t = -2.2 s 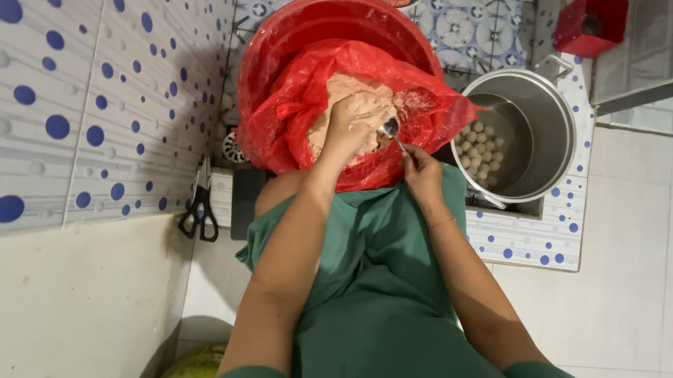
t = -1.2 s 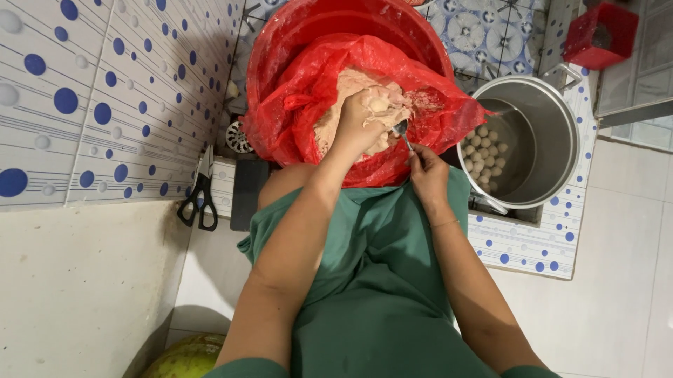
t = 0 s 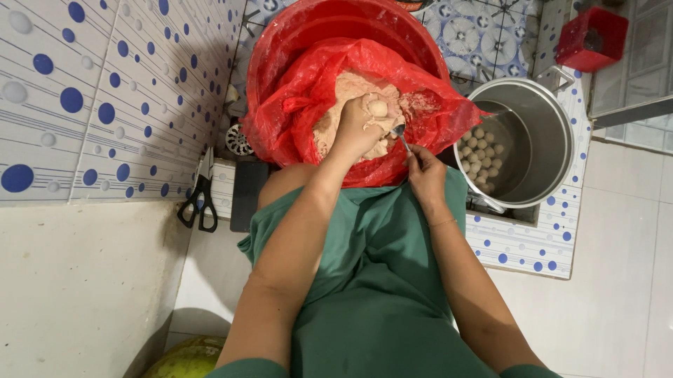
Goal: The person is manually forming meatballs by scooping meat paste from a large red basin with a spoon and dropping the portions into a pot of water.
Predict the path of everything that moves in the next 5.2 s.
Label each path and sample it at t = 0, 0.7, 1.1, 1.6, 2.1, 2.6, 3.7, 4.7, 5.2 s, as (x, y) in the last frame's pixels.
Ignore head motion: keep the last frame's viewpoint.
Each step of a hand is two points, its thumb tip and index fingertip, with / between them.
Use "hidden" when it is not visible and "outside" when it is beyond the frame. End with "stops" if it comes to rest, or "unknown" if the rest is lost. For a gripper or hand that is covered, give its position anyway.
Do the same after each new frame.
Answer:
metal spoon: (403, 140) (424, 122) (416, 112) (399, 120) (405, 135) (505, 156) (405, 165) (414, 143) (407, 142)
raw meatball: (377, 107) (381, 112) (383, 115) (382, 113) (390, 123) (494, 146) hidden hidden hidden
left hand: (392, 125)/(391, 112) (386, 130)/(395, 109) (385, 138)/(393, 123) (395, 133)/(394, 126) (389, 138)/(382, 123) (380, 133)/(383, 125) (392, 138)/(394, 114) (374, 126)/(373, 109) (384, 101)/(376, 94)
right hand: (410, 155)/(405, 147) (437, 151)/(434, 140) (440, 139)/(433, 124) (422, 149)/(409, 135) (426, 154)/(417, 144) (516, 172)/(510, 165) (422, 180)/(415, 172) (424, 165)/(419, 153) (419, 164)/(414, 152)

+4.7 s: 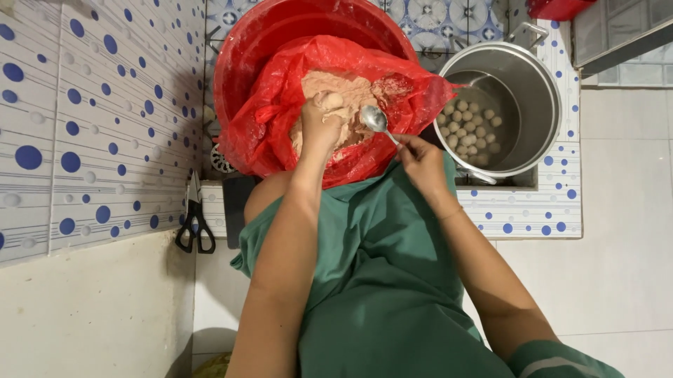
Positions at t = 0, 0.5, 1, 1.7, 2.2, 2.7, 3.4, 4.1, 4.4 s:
metal spoon: (385, 129) (379, 130) (378, 132) (377, 129) (376, 132) (375, 130) (375, 132) (390, 108) (370, 105)
left hand: (342, 120)/(338, 104) (346, 94)/(339, 88) (359, 118)/(359, 96) (348, 93)/(353, 103) (357, 120)/(356, 106) (354, 90)/(359, 107) (359, 116)/(351, 116) (365, 126)/(361, 104) (363, 134)/(363, 121)
right hand: (399, 149)/(392, 138) (395, 149)/(388, 138) (392, 148)/(384, 137) (391, 147)/(383, 136) (389, 146)/(381, 136) (388, 146)/(380, 136) (388, 147)/(380, 137) (410, 131)/(401, 117) (398, 127)/(382, 114)

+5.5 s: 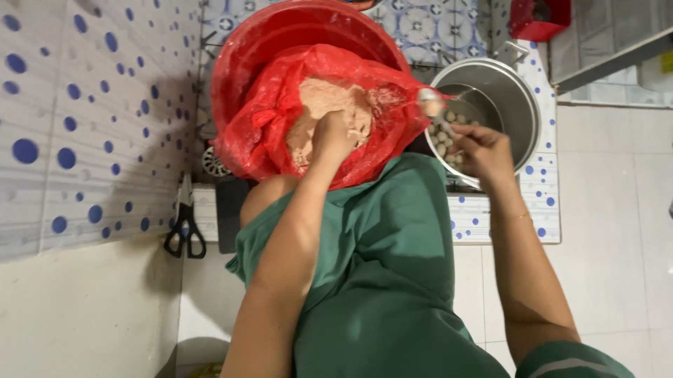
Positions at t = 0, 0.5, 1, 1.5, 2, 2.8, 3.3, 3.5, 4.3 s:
metal spoon: (442, 119) (475, 142) (418, 144) (376, 155) (372, 151) (369, 135) (369, 137) stops
raw meatball: hidden hidden hidden hidden hidden hidden hidden (317, 106) (332, 111)
left hand: (352, 135)/(351, 126) (350, 139)/(352, 130) (349, 132)/(348, 125) (365, 126)/(367, 116) (315, 100)/(314, 98) (319, 93)/(335, 112) (356, 115)/(341, 102) (342, 123)/(333, 113) (345, 127)/(345, 112)
right hand: (458, 137)/(454, 126) (486, 155)/(482, 149) (444, 164)/(434, 152) (395, 163)/(381, 156) (396, 165)/(386, 159) (383, 153)/(376, 143) stops

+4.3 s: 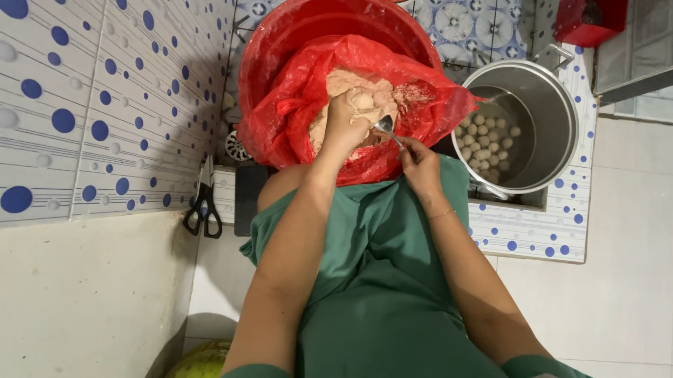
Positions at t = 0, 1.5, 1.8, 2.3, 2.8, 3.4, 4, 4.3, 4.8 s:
metal spoon: (391, 133) (398, 128) (423, 105) (404, 94) (414, 93) (397, 97) (393, 118) (425, 114) (497, 146)
raw meatball: (362, 101) hidden hidden (370, 100) (373, 101) (376, 103) (377, 111) (413, 101) hidden
left hand: (374, 119)/(375, 102) (381, 95)/(383, 106) (391, 115)/(386, 99) (377, 120)/(377, 112) (390, 116)/(386, 96) (384, 130)/(388, 118) (380, 127)/(375, 116) (383, 125)/(382, 116) (376, 129)/(378, 122)
right hand: (405, 150)/(398, 140) (411, 149)/(406, 137) (439, 131)/(435, 117) (430, 118)/(417, 104) (438, 117)/(429, 104) (427, 126)/(410, 113) (417, 143)/(405, 132) (449, 138)/(442, 126) (509, 162)/(504, 154)

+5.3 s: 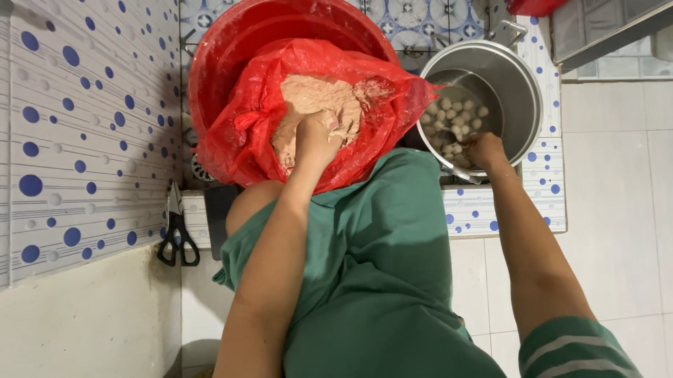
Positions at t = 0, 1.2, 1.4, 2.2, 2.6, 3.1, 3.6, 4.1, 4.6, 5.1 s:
metal spoon: (454, 142) (468, 122) (469, 121) (474, 113) (393, 136) (364, 140) (335, 144) (342, 109) (358, 120) (358, 113)
left hand: (335, 136)/(335, 129) (334, 136)/(333, 128) (335, 135)/(334, 128) (334, 133)/(333, 125) (337, 126)/(333, 115) (347, 144)/(360, 112) (265, 80)/(293, 97) (286, 93)/(295, 106) (329, 118)/(324, 109) (321, 97)/(322, 96)
right hand: (473, 147)/(465, 144) (488, 127)/(482, 122) (509, 104)/(504, 95) (489, 134)/(483, 127) (425, 147)/(415, 140) (382, 144)/(375, 142) (366, 158)/(356, 154) (372, 132)/(358, 122) (373, 139)/(368, 131) (370, 130)/(367, 123)

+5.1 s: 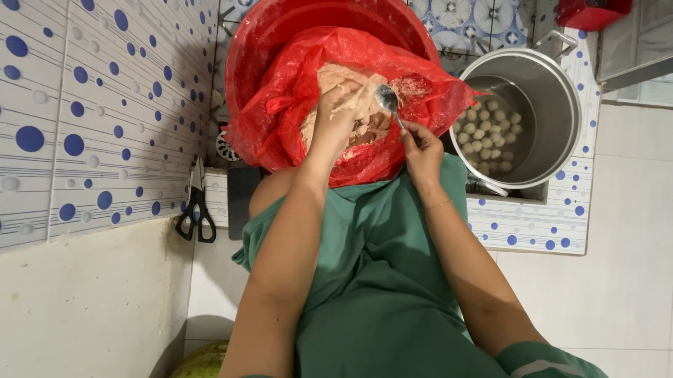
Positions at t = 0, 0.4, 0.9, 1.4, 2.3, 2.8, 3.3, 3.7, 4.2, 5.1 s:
metal spoon: (394, 111) (394, 111) (394, 111) (394, 112) (407, 91) (384, 90) (381, 108) (399, 119) (499, 143) (422, 126)
raw meatball: (353, 99) (356, 100) (357, 100) (359, 101) (356, 98) (354, 96) (363, 101) (387, 106) (487, 136) hidden
left hand: (363, 91)/(364, 90) (368, 121)/(372, 92) (365, 90)/(371, 100) (377, 118)/(372, 99) (385, 115)/(380, 96) (374, 124)/(376, 113) (371, 119)/(366, 110) (373, 121)/(372, 114) (367, 123)/(369, 114) (364, 130)/(358, 117)
right hand: (404, 131)/(401, 123) (403, 131)/(401, 123) (403, 130)/(400, 121) (402, 130)/(400, 123) (426, 117)/(421, 105) (409, 112)/(401, 107) (404, 127)/(394, 120) (424, 137)/(418, 128) (514, 157)/(511, 150) (430, 149)/(427, 138)

